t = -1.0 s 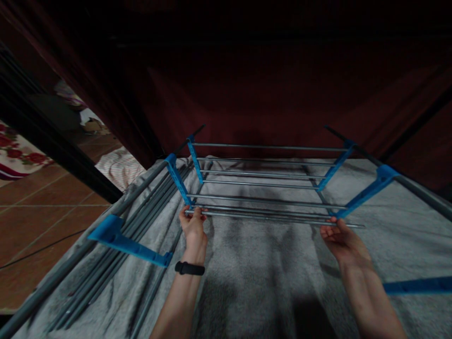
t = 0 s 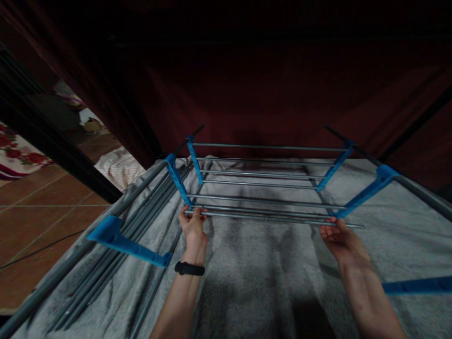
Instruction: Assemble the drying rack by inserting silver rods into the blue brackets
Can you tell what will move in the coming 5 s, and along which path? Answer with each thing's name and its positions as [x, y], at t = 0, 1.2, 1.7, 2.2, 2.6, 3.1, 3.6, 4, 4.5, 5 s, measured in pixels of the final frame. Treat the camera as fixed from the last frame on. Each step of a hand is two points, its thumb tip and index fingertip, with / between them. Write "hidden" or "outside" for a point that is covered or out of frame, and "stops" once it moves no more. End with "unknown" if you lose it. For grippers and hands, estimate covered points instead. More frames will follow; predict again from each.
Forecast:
silver rod: [274, 218] [273, 219] [274, 219] [274, 219] [274, 219] [274, 219] [274, 219] [273, 218] [272, 219] [264, 217]
left hand: [198, 208]/[188, 207] [198, 209]/[189, 207] [199, 208]/[189, 208] [199, 208]/[189, 208] [199, 208]/[189, 208] [198, 207]/[189, 205] [198, 207]/[186, 204] [197, 207]/[186, 205] [198, 208]/[185, 203] [211, 208]/[206, 204]
right hand: [334, 223]/[338, 221] [334, 223]/[338, 221] [334, 223]/[338, 221] [335, 223]/[338, 221] [336, 223]/[338, 221] [334, 223]/[337, 220] [334, 223]/[336, 220] [333, 223]/[335, 219] [332, 223]/[335, 219] [322, 221]/[325, 218]

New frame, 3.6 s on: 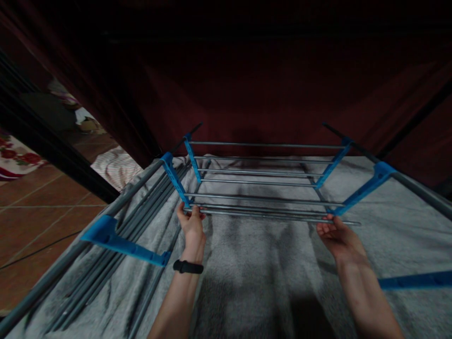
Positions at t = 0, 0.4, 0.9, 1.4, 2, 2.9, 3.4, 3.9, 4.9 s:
silver rod: [272, 217] [271, 216] [271, 217] [262, 215] [258, 216] [245, 215] [257, 214] [266, 214] [256, 214]
left hand: [196, 206]/[184, 203] [195, 206]/[184, 205] [196, 207]/[183, 203] [209, 206]/[204, 203] [222, 207]/[219, 207] [229, 212]/[227, 208] [220, 211]/[216, 205] [212, 209]/[208, 204] [217, 210]/[212, 205]
right hand: [332, 221]/[333, 218] [331, 220]/[332, 216] [330, 220]/[333, 216] [320, 218]/[323, 216] [313, 218]/[315, 215] [297, 219]/[299, 217] [312, 218]/[314, 215] [323, 218]/[326, 215] [308, 218]/[312, 215]

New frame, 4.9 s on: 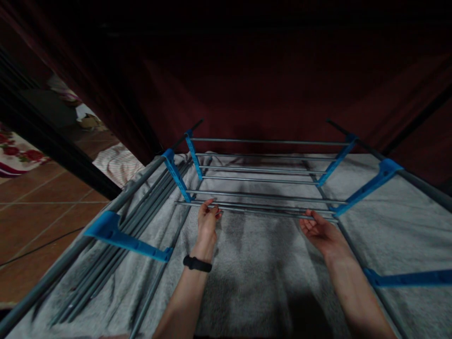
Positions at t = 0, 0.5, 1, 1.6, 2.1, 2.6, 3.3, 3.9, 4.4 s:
silver rod: [258, 211] [267, 214] [267, 208] [274, 205] [273, 199] [251, 195] [257, 191] stops
left hand: [219, 207]/[213, 202] [203, 205]/[185, 200] [195, 201]/[174, 202] [205, 196]/[193, 198] [210, 191]/[203, 187] [202, 189]/[200, 189] [211, 193]/[208, 196] stops
right hand: [311, 215]/[314, 212] [323, 218]/[326, 212] [337, 211]/[337, 207] [325, 205]/[328, 208] [329, 205]/[333, 208] [318, 198]/[321, 201] [321, 186]/[323, 192] [322, 186]/[325, 194] [321, 187]/[320, 190]

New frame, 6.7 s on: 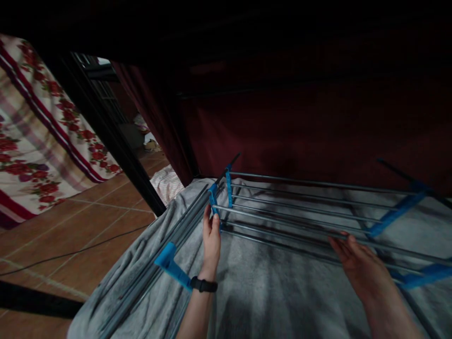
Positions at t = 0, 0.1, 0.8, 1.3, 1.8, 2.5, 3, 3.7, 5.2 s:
silver rod: [300, 226] [301, 225] [298, 224] [299, 226] [302, 229] [302, 228] [301, 229] [303, 229] [305, 257]
left hand: [215, 214]/[210, 204] [212, 208]/[211, 200] [212, 203]/[212, 201] [214, 204]/[213, 202] [215, 205]/[215, 202] [215, 205]/[215, 202] [215, 205]/[215, 201] [216, 205]/[216, 201] [222, 233]/[221, 229]
right hand: [350, 241]/[354, 243] [352, 242]/[355, 243] [349, 238]/[351, 239] [347, 240]/[350, 240] [348, 243]/[354, 243] [351, 242]/[358, 244] [350, 242]/[356, 243] [348, 240]/[352, 243] [421, 283]/[423, 289]

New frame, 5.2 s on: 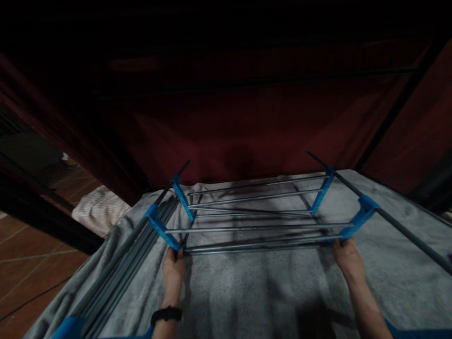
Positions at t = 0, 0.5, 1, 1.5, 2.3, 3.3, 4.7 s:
drying rack frame with blue brackets: [256, 217] [265, 232] [257, 234] [250, 233] [249, 232] [254, 232] [250, 232]
silver rod: [258, 243] [258, 243] [238, 274] [219, 273] [217, 272] [227, 269] [199, 284]
left hand: [182, 250]/[181, 246] [179, 270]/[178, 262] [182, 274]/[180, 261] [181, 276]/[182, 264] [182, 274]/[183, 262] [183, 264]/[182, 257] [181, 262]/[177, 248]

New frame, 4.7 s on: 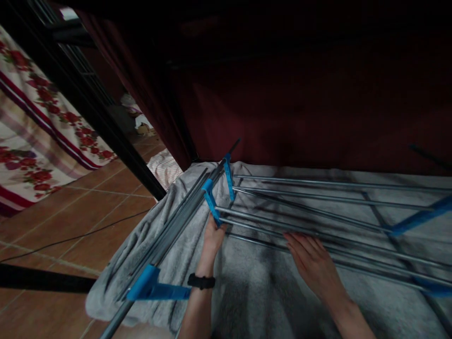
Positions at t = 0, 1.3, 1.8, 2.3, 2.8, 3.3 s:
left hand: [224, 223]/[222, 211] [216, 224]/[219, 216] [222, 234]/[225, 227] [221, 233]/[224, 226] [223, 231]/[224, 226] [225, 226]/[221, 227]
right hand: [293, 252]/[283, 239] [282, 257]/[273, 246] [290, 252]/[278, 239] [290, 252]/[277, 241] [291, 253]/[275, 239] [287, 246]/[275, 233]

